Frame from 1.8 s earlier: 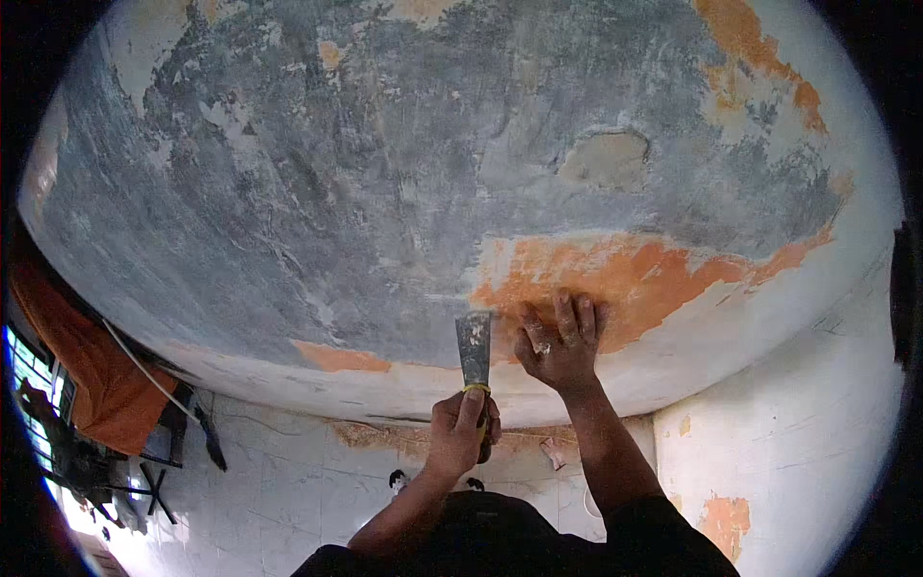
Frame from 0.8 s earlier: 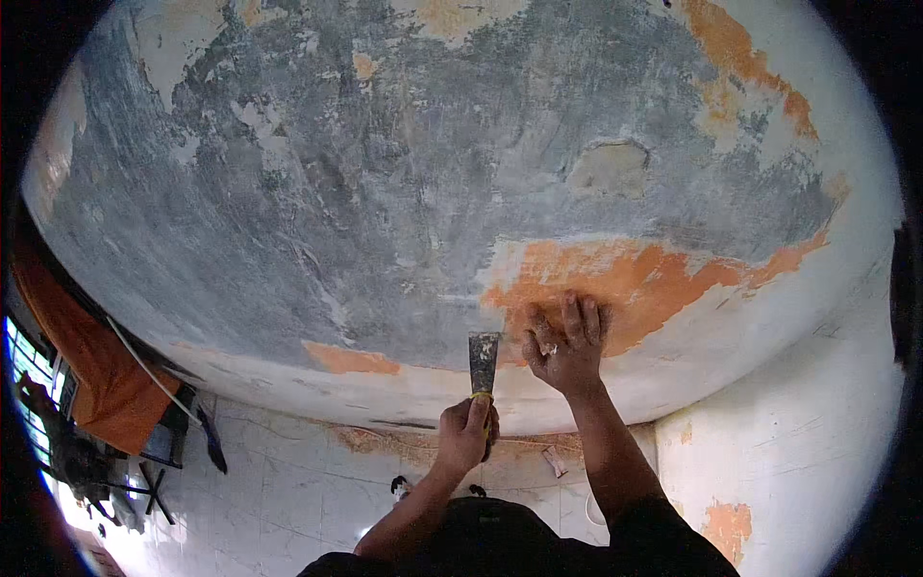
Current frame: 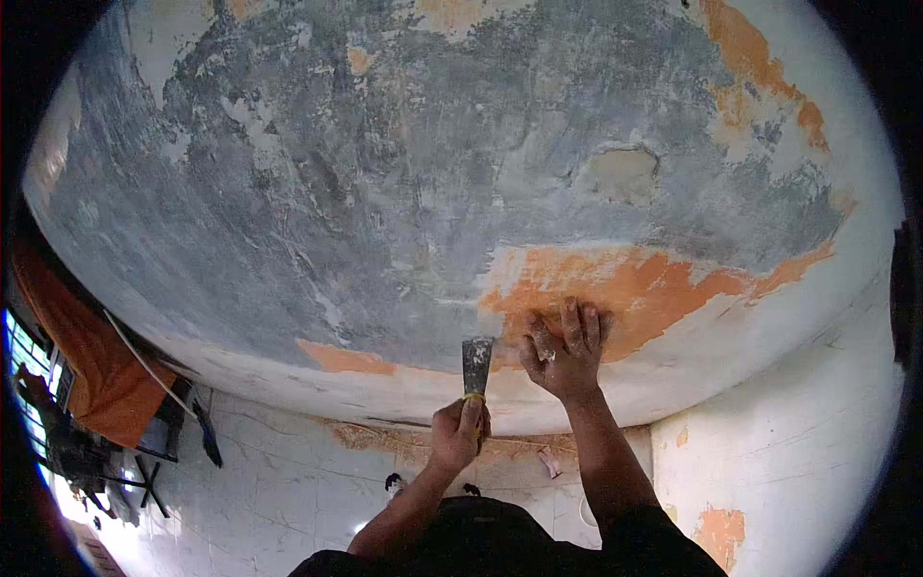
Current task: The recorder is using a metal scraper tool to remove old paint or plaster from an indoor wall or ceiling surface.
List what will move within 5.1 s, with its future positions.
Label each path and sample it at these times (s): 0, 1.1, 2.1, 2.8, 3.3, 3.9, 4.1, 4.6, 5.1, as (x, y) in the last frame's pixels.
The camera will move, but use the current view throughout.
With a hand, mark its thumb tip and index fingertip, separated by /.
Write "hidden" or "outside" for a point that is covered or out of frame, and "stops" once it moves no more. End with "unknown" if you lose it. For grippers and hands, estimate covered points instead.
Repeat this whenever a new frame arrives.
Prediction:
metal scraper with yellow and black handle: (475, 388) (480, 381) (476, 393) (476, 385) (477, 383) (484, 391) (481, 382) (481, 379) (485, 368)
left hand: (474, 394)/(484, 420) (444, 319)/(421, 275) (441, 330)/(428, 291) (438, 328)/(429, 291) (431, 323)/(430, 293) stops
right hand: (523, 338)/(525, 314) (480, 397)/(464, 401) (474, 405)/(466, 413) (475, 399)/(463, 407) (478, 403)/(466, 410) (482, 402)/(472, 410) (479, 400)/(468, 409) (479, 396)/(468, 406) (483, 388)/(470, 398)

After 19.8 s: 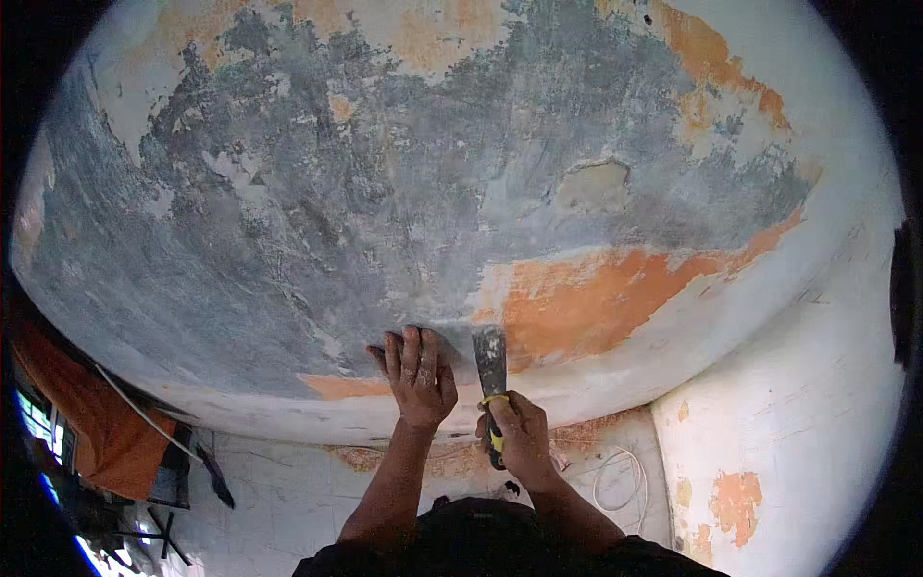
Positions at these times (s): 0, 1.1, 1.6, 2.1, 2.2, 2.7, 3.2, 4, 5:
left hand: (433, 356)/(428, 327) (443, 356)/(435, 327) (444, 355)/(436, 327) (442, 357)/(434, 330) (435, 362)/(426, 334) (438, 358)/(429, 329) (441, 356)/(433, 326) (444, 359)/(434, 330) (436, 339)/(437, 309)

